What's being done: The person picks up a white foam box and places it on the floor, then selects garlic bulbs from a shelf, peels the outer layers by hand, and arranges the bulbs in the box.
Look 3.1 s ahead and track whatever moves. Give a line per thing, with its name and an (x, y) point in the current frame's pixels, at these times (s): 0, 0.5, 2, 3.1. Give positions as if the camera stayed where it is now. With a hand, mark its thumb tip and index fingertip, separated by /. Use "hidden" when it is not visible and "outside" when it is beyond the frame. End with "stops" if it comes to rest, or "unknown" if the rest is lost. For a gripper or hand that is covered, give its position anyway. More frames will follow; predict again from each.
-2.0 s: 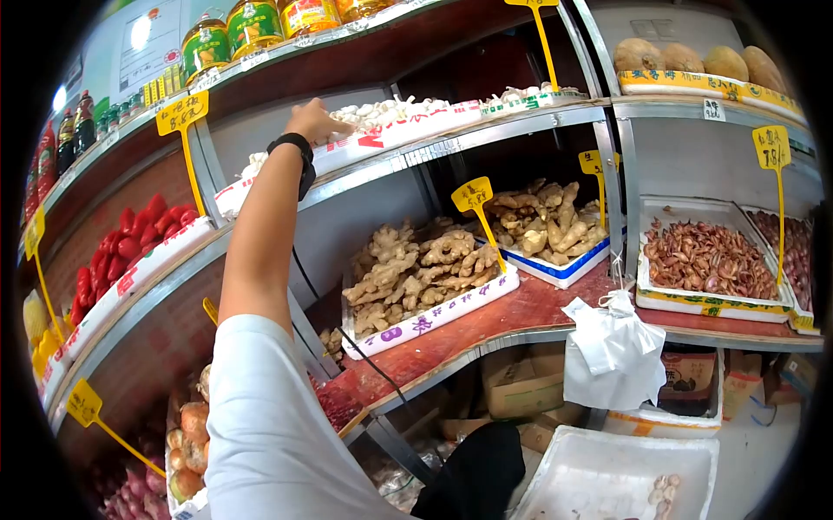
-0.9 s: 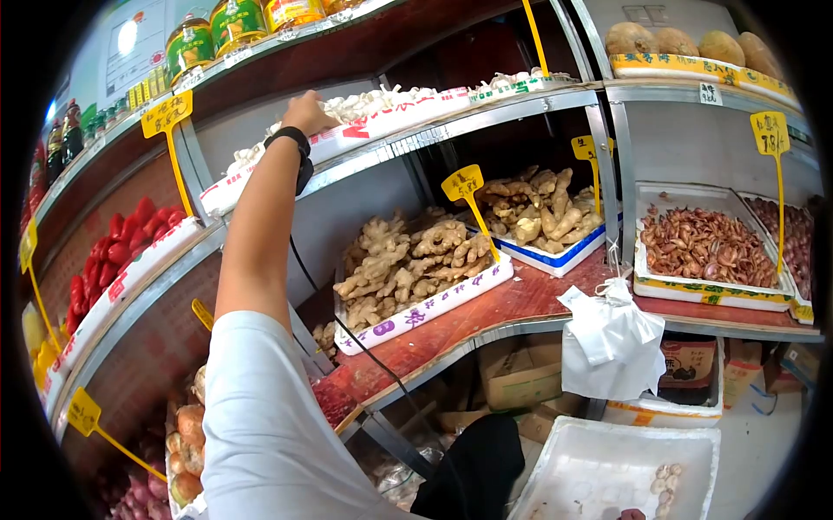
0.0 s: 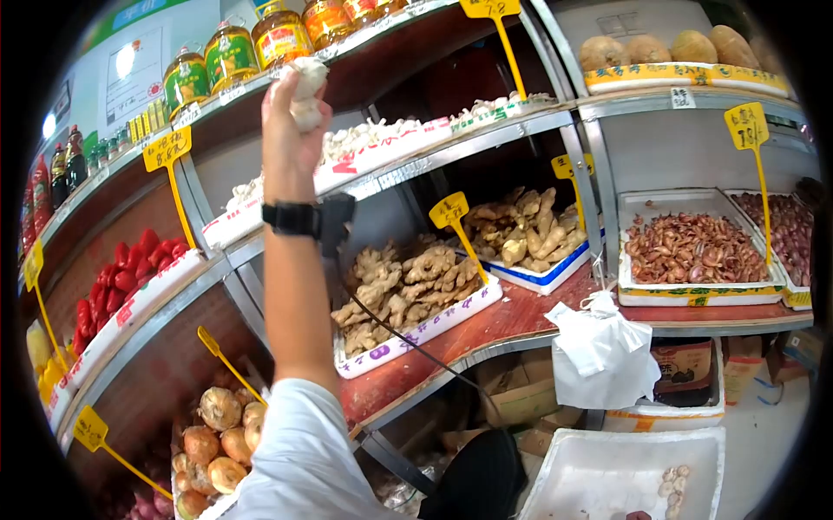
white garlic bulb: (307, 77) (618, 338) (625, 442) (617, 506)
white garlic bulb: (306, 113) (597, 368) (610, 453) hidden
left hand: (292, 71)/(298, 67) (605, 338)/(608, 306) (627, 438)/(631, 440) (622, 513)/(625, 506)
right hand: (630, 516)/(627, 516) (645, 506)/(642, 511) (662, 493)/(663, 497) (666, 469)/(664, 470)

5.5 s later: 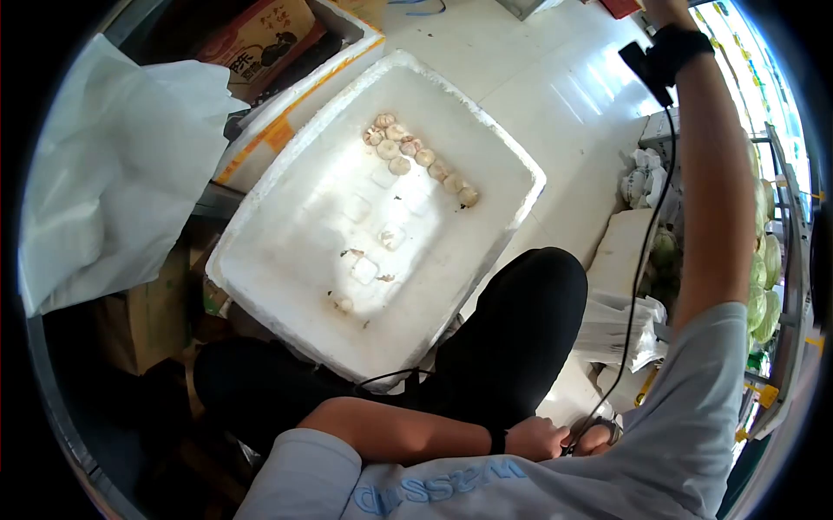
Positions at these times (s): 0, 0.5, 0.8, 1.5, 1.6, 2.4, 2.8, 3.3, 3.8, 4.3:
white garlic bulb: hidden (410, 315) (367, 218) (380, 203) (384, 201) (403, 186) (411, 179) (416, 175) (412, 175) (407, 176)
white garlic bulb: hidden hidden (346, 259) (355, 245) (354, 245) (339, 235) (321, 218) (293, 221) (296, 216) (325, 198)

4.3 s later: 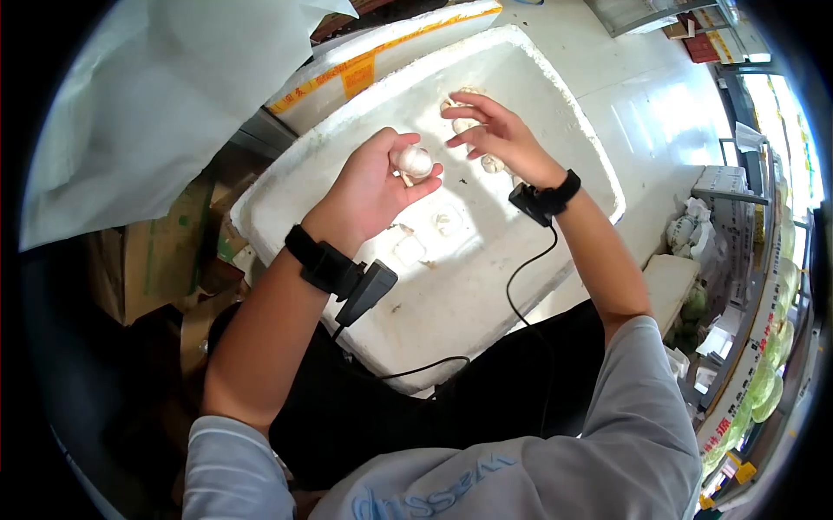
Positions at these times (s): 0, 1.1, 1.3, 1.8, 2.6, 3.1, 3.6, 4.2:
white garlic bulb: (414, 162) (497, 177) (503, 179) stops
left hand: (407, 132)/(422, 138) (435, 136)/(450, 146) (425, 134)/(442, 144) (447, 138)/(455, 138) unknown
right hand: (467, 130)/(455, 109) (493, 188)/(507, 167) (500, 180)/(511, 172) (617, 149)/(606, 157) (571, 142)/(565, 158) (571, 135)/(562, 153) (564, 140)/(557, 157) (560, 144)/(546, 150)

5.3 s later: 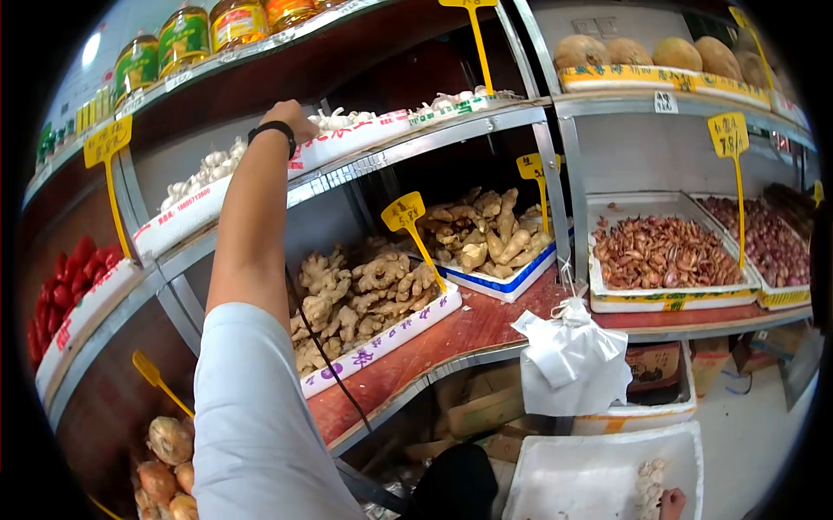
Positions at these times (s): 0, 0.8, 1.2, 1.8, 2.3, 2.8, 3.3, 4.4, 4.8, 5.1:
white garlic bulb: hidden hidden hidden (639, 491) (636, 480) (636, 479) (629, 488) (666, 504) outside hidden
white garlic bulb: hidden hidden hidden hidden hidden (638, 450) (635, 458) (620, 460) (606, 443) (597, 431)
white garlic bulb: hidden hidden hidden (613, 502) (603, 491) (607, 488) (604, 491) (594, 476) (599, 464) (597, 449)
left hand: (309, 125)/(297, 122) (259, 101)/(251, 96) (492, 67)/(490, 62) (635, 478)/(636, 488) (624, 478)/(626, 479) (626, 481)/(631, 476) (623, 481)/(625, 483) (616, 460)/(613, 466) (614, 449)/(620, 447) (607, 431)/(612, 431)
right hand: (668, 492)/(663, 496) (641, 488)/(637, 491) (660, 478)/(655, 482) (625, 503)/(646, 477) (643, 475)/(633, 482) (627, 483)/(633, 484) (618, 495)/(631, 482) (662, 506)/(676, 501) outside outside

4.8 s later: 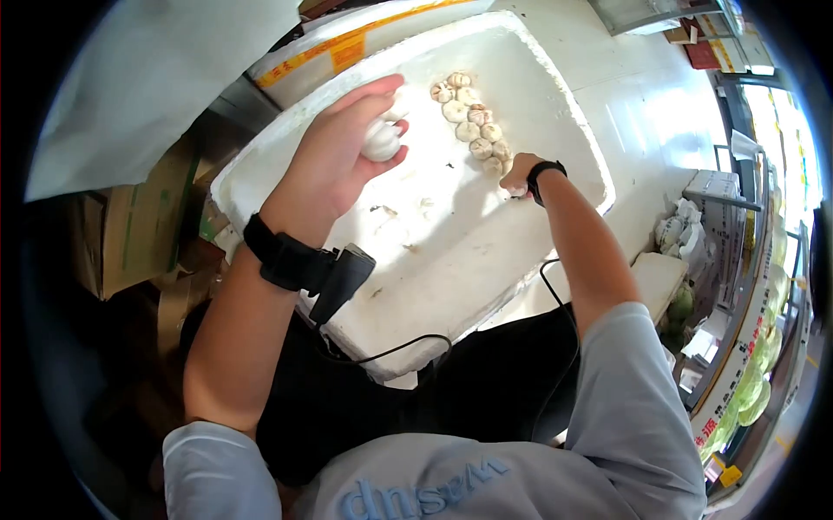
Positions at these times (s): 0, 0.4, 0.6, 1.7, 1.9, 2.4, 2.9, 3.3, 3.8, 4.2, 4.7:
white garlic bulb: (517, 188) hidden hidden hidden hidden hidden hidden (498, 179) stops
white garlic bulb: (391, 107) (322, 69) (313, 66) (491, 177) (498, 175) (500, 158) (422, 109) (421, 100) stops
white garlic bulb: (379, 140) (347, 118) (346, 111) (438, 202) (446, 185) hidden hidden hidden (406, 136) (429, 127) (437, 119)
left hand: (393, 94)/(401, 82) (340, 61)/(357, 58) (338, 57)/(356, 54) (480, 171)/(475, 176) (485, 174)/(477, 173) (433, 166)/(430, 169) (398, 230)/(390, 232) (376, 215)/(365, 214) (419, 136)/(407, 112) (394, 114)/(385, 88) (343, 126)/(340, 105)
right hand: (510, 185)/(520, 181) (493, 181)/(504, 171) (497, 176)/(510, 165) (470, 203)/(481, 163) (477, 200)/(488, 160) (490, 155)/(492, 146) (420, 102)/(427, 95) (429, 100)/(434, 96) (422, 130)/(397, 130) (436, 116)/(428, 121) (432, 122)/(442, 121)

